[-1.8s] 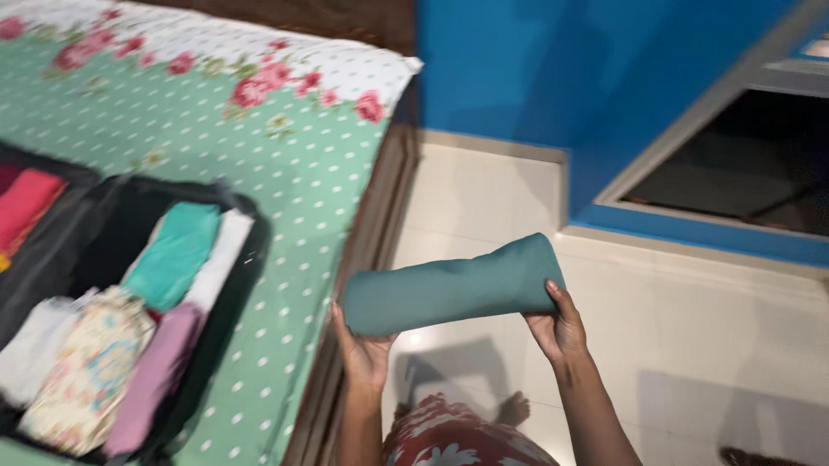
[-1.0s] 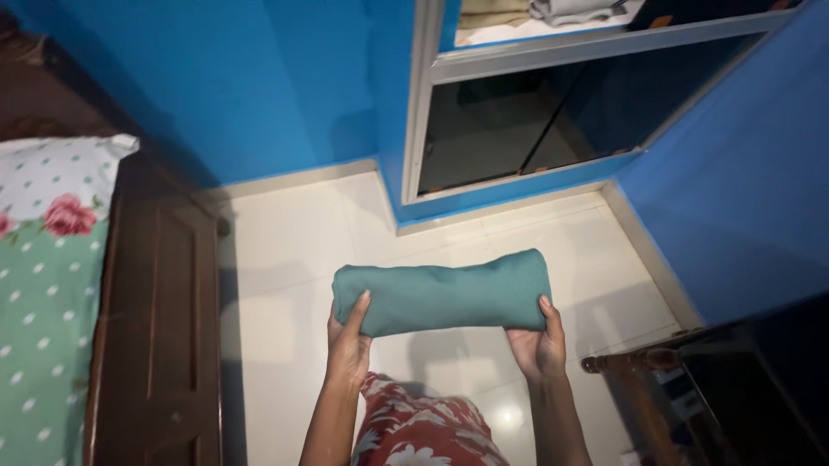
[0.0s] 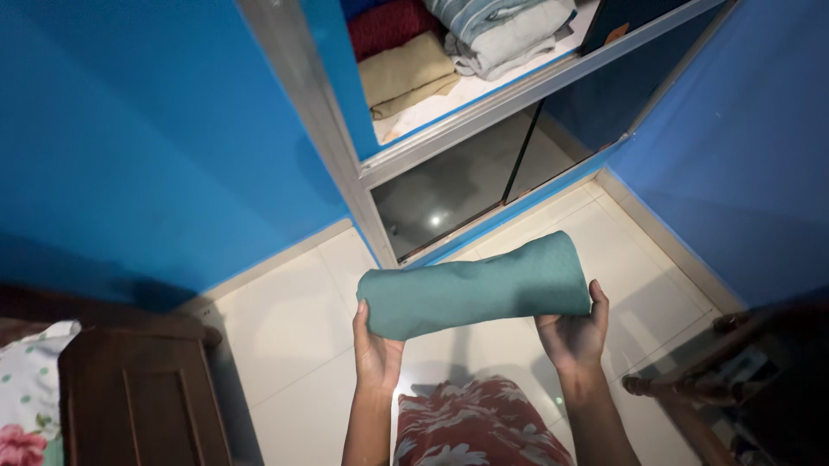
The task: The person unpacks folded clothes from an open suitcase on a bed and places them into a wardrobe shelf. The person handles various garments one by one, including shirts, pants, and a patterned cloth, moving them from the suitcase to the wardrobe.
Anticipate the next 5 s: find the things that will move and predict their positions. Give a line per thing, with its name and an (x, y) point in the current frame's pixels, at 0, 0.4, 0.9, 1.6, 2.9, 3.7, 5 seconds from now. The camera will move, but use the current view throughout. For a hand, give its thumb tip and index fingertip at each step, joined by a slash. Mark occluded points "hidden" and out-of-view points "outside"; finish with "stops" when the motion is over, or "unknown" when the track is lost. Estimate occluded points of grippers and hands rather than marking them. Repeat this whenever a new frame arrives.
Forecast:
rolled gray-green cloth: (473, 290) (512, 169) (511, 101) outside outside outside outside
left hand: (359, 302)/(381, 283) (413, 214)/(414, 210) (437, 159)/(418, 162) (365, 25)/(343, 32) outside outside (386, 74)/(379, 77)
right hand: (596, 280)/(565, 265) (613, 163)/(574, 164) (582, 98)/(564, 109) outside outside outside (414, 17)/outside

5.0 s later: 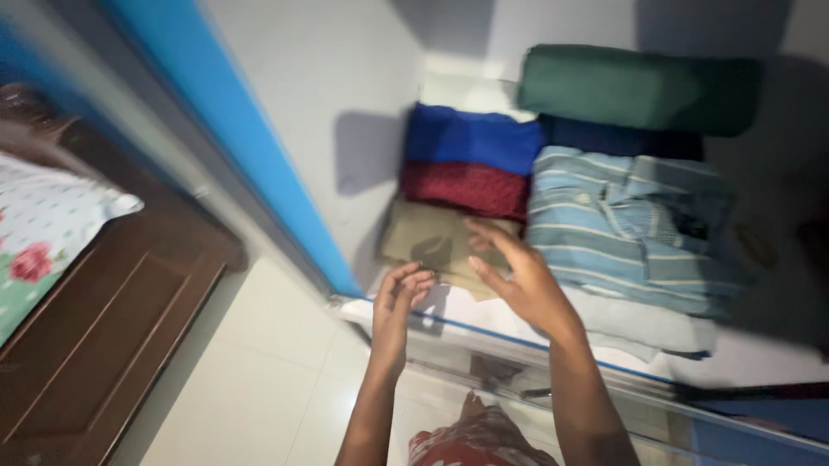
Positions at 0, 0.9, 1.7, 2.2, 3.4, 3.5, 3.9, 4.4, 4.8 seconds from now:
left hand: (411, 280)/(417, 266) outside outside outside outside outside outside outside outside
right hand: (470, 264)/(471, 221) outside outside outside outside outside outside outside outside

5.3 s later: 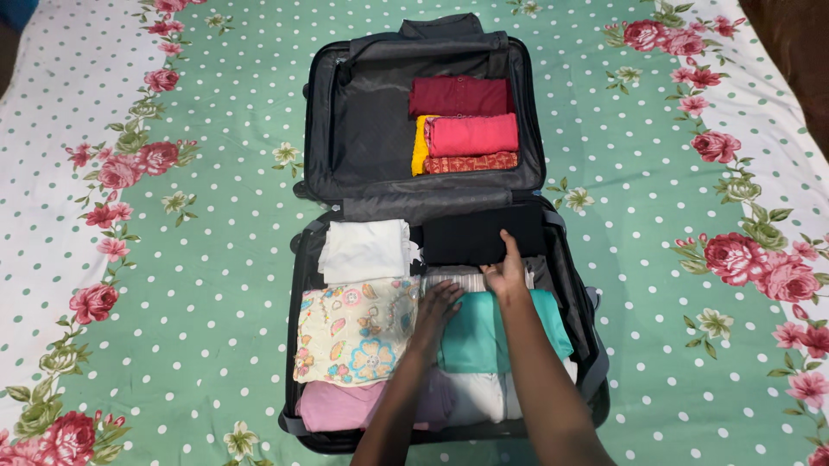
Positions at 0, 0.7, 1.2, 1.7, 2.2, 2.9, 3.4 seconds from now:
folded black garment: (482, 234) (465, 387) outside outside outside hidden hidden
left hand: (444, 293)/(449, 282) (411, 375)/(436, 366) (392, 443)/(410, 419) outside outside outside unknown
right hand: (503, 233)/(497, 230) (505, 383)/(489, 362) outside/(535, 451) outside outside unknown

